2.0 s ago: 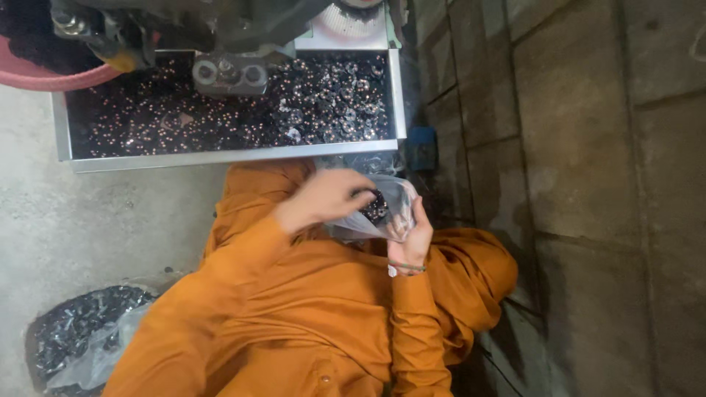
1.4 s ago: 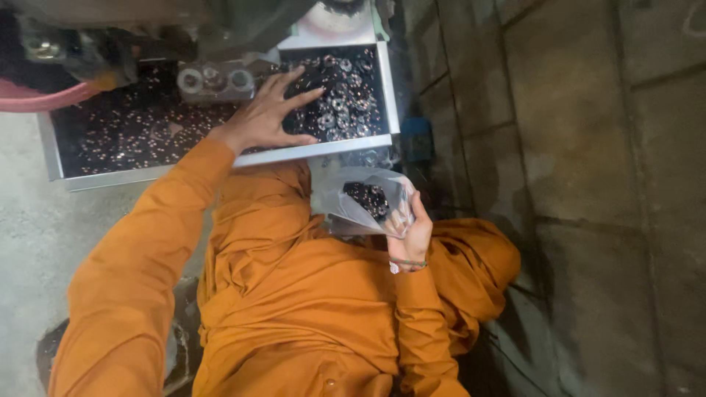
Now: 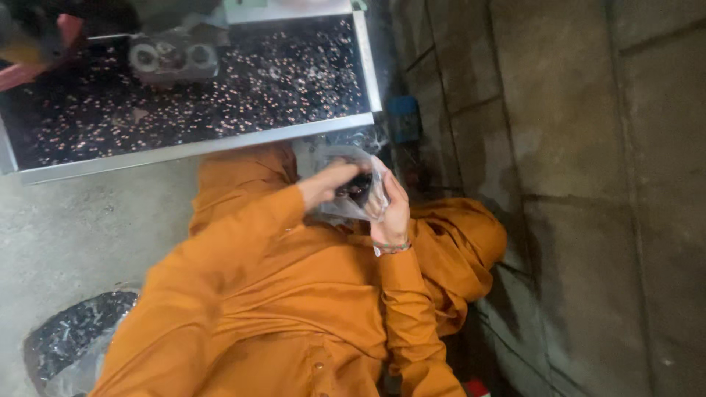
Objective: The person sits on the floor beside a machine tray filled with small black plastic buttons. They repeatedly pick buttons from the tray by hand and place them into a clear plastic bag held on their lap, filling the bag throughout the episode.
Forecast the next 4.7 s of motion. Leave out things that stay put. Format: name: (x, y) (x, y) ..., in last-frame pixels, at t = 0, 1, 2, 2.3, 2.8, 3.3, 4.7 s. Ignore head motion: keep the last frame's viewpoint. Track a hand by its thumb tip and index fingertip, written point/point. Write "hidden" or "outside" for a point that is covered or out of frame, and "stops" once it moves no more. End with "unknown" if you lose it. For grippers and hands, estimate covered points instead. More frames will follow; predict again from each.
clear plastic bag: (353, 185) (361, 192) (379, 197) (374, 196) (365, 195) (366, 190) (372, 170)
left hand: (377, 163)/(380, 167) (343, 158)/(336, 158) (373, 174)/(362, 185) (363, 160)/(352, 177) (352, 168)/(342, 180) (347, 145)/(347, 165) (125, 86)/(94, 76)
right hand: (392, 172)/(375, 163) (417, 177)/(395, 165) (416, 180)/(412, 173) (415, 172)/(405, 174) (392, 185)/(389, 180) (398, 173)/(396, 181) (419, 149)/(410, 164)

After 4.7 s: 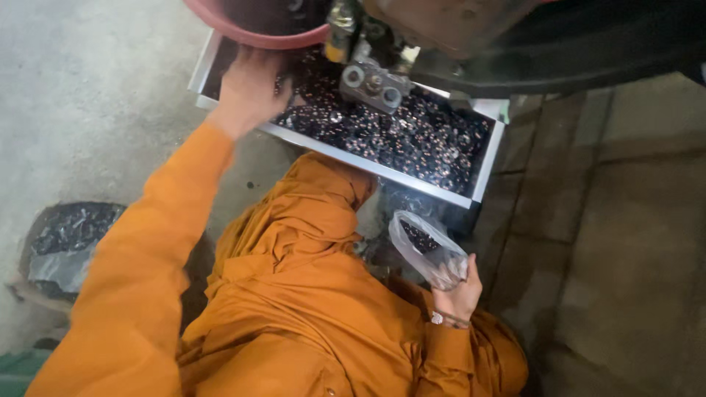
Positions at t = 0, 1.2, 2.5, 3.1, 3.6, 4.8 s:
clear plastic bag: (426, 249) (408, 249) (417, 259) (400, 266) (392, 252) (415, 254)
handful of black buttons: hidden hidden (422, 109) (415, 256) (399, 255) hidden
left hand: (296, 90)/(280, 73) (332, 122)/(303, 87) (448, 116)/(437, 98) (424, 270)/(424, 259) (399, 265)/(399, 252) (430, 180)/(449, 158)
right hand: (475, 256)/(462, 264) (458, 248)/(448, 268) (469, 263)/(445, 249) (444, 257)/(428, 253) (428, 249)/(417, 250) (461, 264)/(443, 250)

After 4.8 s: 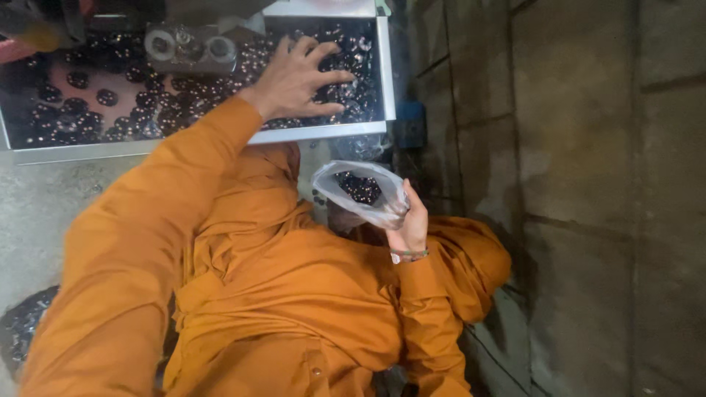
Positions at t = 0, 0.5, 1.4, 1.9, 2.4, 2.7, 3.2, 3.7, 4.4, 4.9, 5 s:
clear plastic bag: (361, 193) (367, 198) (340, 217) (330, 212) (361, 202) (354, 197) (339, 195) (336, 194) (337, 205) (355, 188) (353, 189)
handful of black buttons: hidden (309, 81) (337, 218) hidden hidden hidden hidden hidden hidden hidden hidden
left hand: (339, 109)/(348, 76) (328, 89)/(309, 76) (354, 192)/(357, 203) (356, 200)/(357, 205) (322, 194)/(325, 188) (103, 68)/(58, 48) (96, 44)/(44, 21) (117, 88)/(78, 70) (317, 118)/(330, 71) (312, 113)/(312, 86) (311, 103)/(306, 83)
right hand: (409, 182)/(386, 176) (413, 188)/(392, 182) (360, 200)/(351, 204) (354, 199)/(346, 204) (400, 184)/(379, 183) (397, 174)/(375, 175) (380, 166)/(362, 171) (377, 169)/(356, 172) (384, 185)/(365, 187) (386, 187)/(385, 185) (385, 188)/(384, 183)

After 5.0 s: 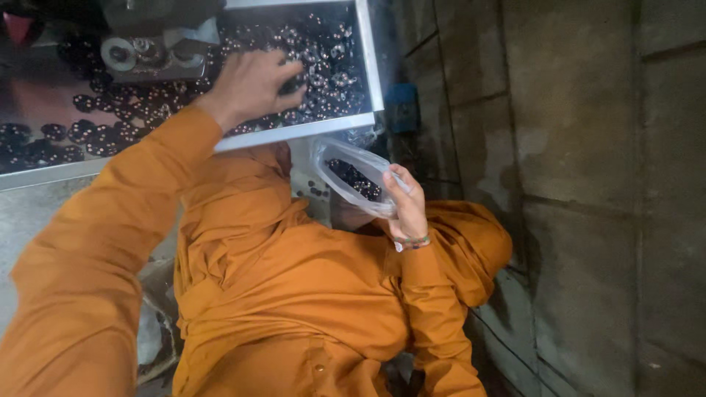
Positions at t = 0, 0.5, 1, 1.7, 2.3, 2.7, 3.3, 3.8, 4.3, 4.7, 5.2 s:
clear plastic bag: (354, 180) (343, 204) (337, 199) (329, 205) (336, 199) (337, 196) (330, 196) (332, 197) (340, 195) (346, 202) (343, 195)
handful of black buttons: (289, 84) (254, 26) (333, 211) (344, 206) hidden hidden hidden hidden hidden hidden hidden
handful of black buttons: hidden hidden hidden hidden hidden hidden hidden (284, 83) (265, 39) (331, 174) hidden
left hand: (304, 94)/(296, 73) (279, 17)/(274, 15) (339, 182)/(343, 192) (340, 178)/(333, 175) (223, 172)/(240, 153) (205, 134)/(195, 68) (279, 117)/(306, 59) (299, 101)/(310, 62) (292, 51)/(281, 24) (339, 183)/(344, 169) (365, 201)/(359, 195)
right hand: (387, 177)/(386, 171) (387, 181)/(375, 189) (367, 189)/(354, 192) (359, 185)/(345, 189) (381, 174)/(364, 174) (381, 174)/(364, 176) (377, 175)/(359, 177) (381, 177)/(366, 180) (387, 177)/(370, 177) (381, 182)/(364, 181) (374, 186)/(361, 187)

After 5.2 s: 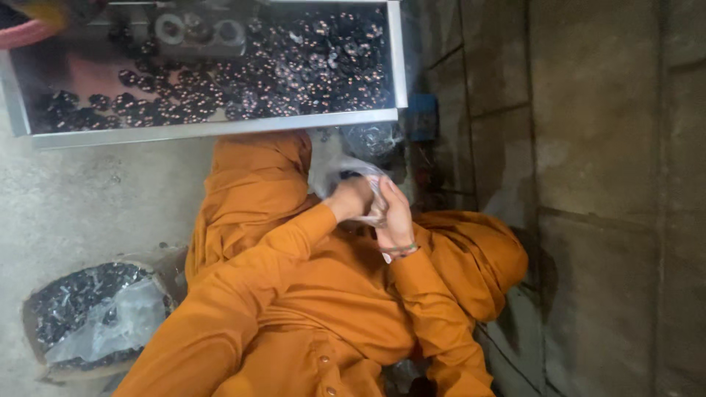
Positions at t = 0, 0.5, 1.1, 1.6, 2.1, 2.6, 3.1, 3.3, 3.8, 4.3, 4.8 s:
handful of black buttons: hidden hidden hidden (297, 46) (310, 75) (357, 203) hidden hidden hidden hidden hidden
left hand: (377, 199)/(370, 194) (246, 143)/(256, 134) (296, 112)/(314, 40) (319, 52)/(315, 28) (334, 68)/(335, 68) (360, 167)/(371, 179) (382, 214)/(388, 201) (319, 181)/(337, 171) (225, 67)/(197, 44) (294, 114)/(307, 50) (330, 110)/(353, 74)
right hand: (386, 184)/(373, 183) (404, 173)/(388, 169) (395, 174)/(377, 172) (401, 177)/(383, 174) (404, 182)/(386, 180) (381, 185)/(366, 185) (410, 185)/(394, 182) (420, 179)/(402, 175) (415, 171)/(394, 168) (402, 180)/(387, 178) (416, 181)/(398, 177)

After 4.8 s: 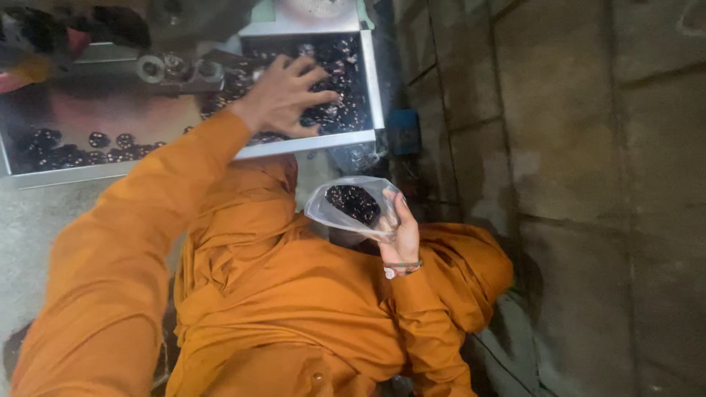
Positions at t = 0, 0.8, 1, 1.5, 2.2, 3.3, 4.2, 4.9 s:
clear plastic bag: (353, 207) (354, 210) (353, 210) (338, 217) (363, 210) (371, 195) (364, 215) (355, 211)
handful of black buttons: hidden (276, 56) (275, 57) (341, 223) hidden hidden hidden hidden
handful of black buttons: hidden hidden hidden hidden hidden (289, 109) (364, 194) hidden
left hand: (315, 131)/(335, 97) (290, 59)/(284, 46) (301, 62)/(303, 59) (345, 192)/(353, 200) (364, 224)/(373, 213) (301, 127)/(304, 95) (373, 204)/(373, 192) (272, 183)/(274, 177)
right hand: (401, 195)/(384, 192) (402, 198)/(385, 194) (400, 199)/(384, 197) (369, 203)/(353, 200) (405, 202)/(390, 196) (426, 189)/(411, 184) (404, 197)/(392, 196) (402, 197)/(384, 192)

